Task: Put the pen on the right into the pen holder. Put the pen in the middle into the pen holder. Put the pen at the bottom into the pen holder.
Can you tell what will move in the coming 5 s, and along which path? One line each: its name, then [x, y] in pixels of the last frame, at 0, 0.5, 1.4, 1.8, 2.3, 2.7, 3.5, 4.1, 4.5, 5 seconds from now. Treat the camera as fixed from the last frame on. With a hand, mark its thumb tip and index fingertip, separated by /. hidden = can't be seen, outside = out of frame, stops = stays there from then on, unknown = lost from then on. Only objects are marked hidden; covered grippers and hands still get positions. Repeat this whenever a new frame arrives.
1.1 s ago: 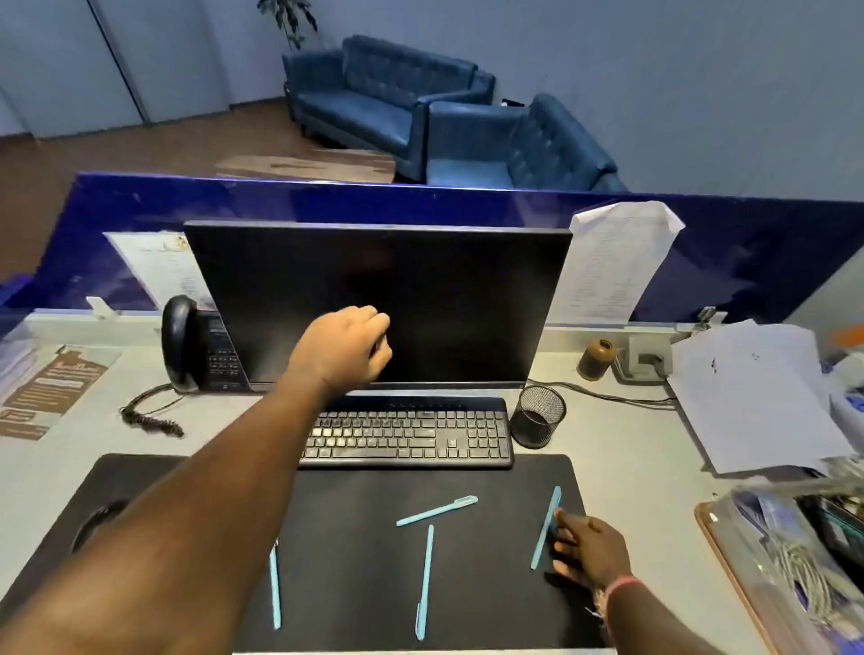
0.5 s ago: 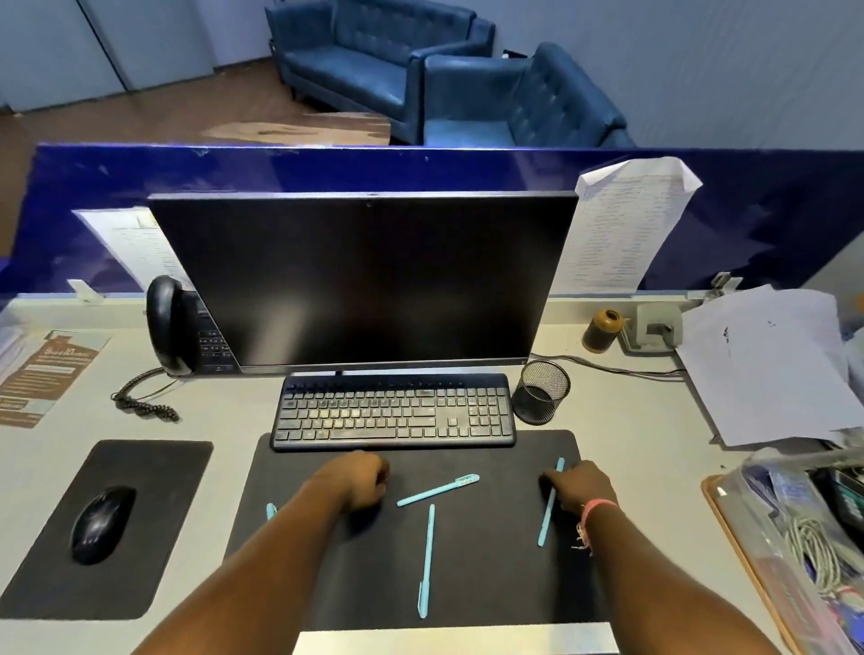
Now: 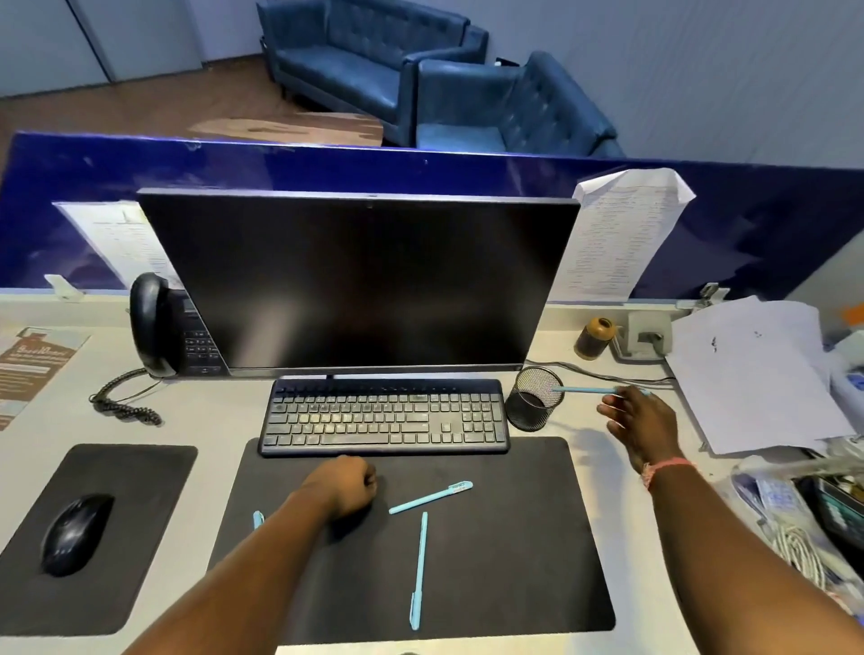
light blue pen: [589, 390] [553, 401] [530, 390] stops
light blue pen: [431, 497] [431, 497] [431, 495] [478, 462] [568, 388] [549, 393] [535, 388] stops
light blue pen: [420, 570] [420, 570] [420, 570] [420, 570] [420, 570] [420, 570] [420, 571] [545, 441] [542, 394] [536, 403]
left hand: [372, 484]/[358, 494] [361, 499]/[367, 496] [365, 493]/[361, 499] [364, 491]/[362, 499] [364, 489]/[357, 498] [365, 490]/[359, 498] [362, 497]/[364, 498] [366, 504]/[368, 506] [366, 500]/[364, 502] [367, 492]/[365, 499]
right hand: [622, 391]/[614, 392] [561, 390]/[562, 395] [460, 501]/[453, 493] [517, 470]/[514, 474] [597, 385]/[593, 385] [578, 388]/[578, 380] [407, 568]/[431, 574] [550, 444]/[531, 447] [555, 400]/[558, 408] [565, 390]/[560, 389]

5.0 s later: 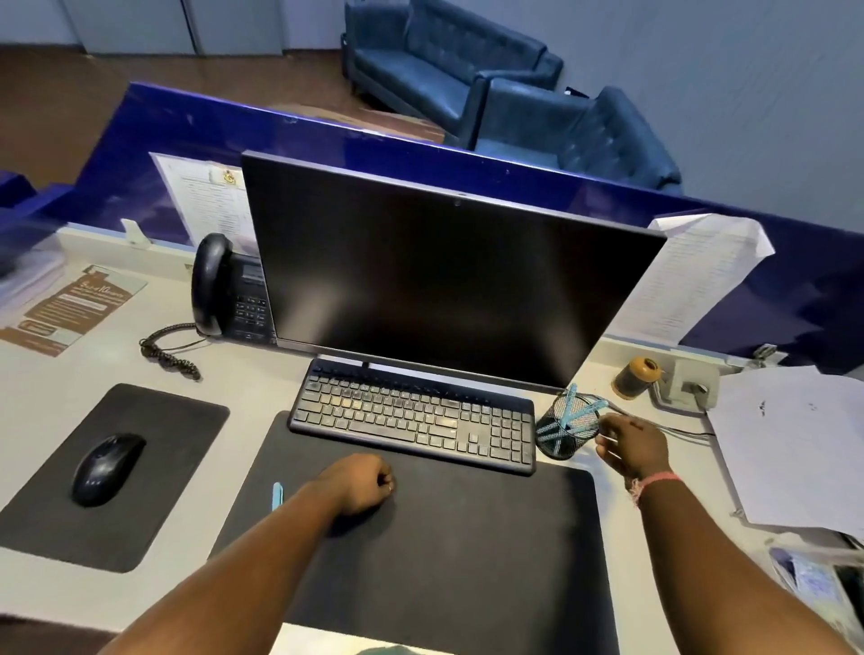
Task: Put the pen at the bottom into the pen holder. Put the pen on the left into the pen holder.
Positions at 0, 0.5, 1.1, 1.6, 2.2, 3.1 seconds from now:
light blue pen: [277, 500] [277, 500] [277, 500] [196, 535] [278, 505] [619, 407]
left hand: [389, 486]/[384, 493] [336, 451]/[333, 464] [209, 446]/[242, 462] [200, 447]/[242, 464] [247, 439]/[257, 469] [337, 456]/[331, 463]
right hand: [606, 424]/[600, 422] [577, 458]/[568, 463] [335, 530]/[318, 514] [293, 522]/[285, 515] [348, 504]/[352, 502] [646, 407]/[641, 407]

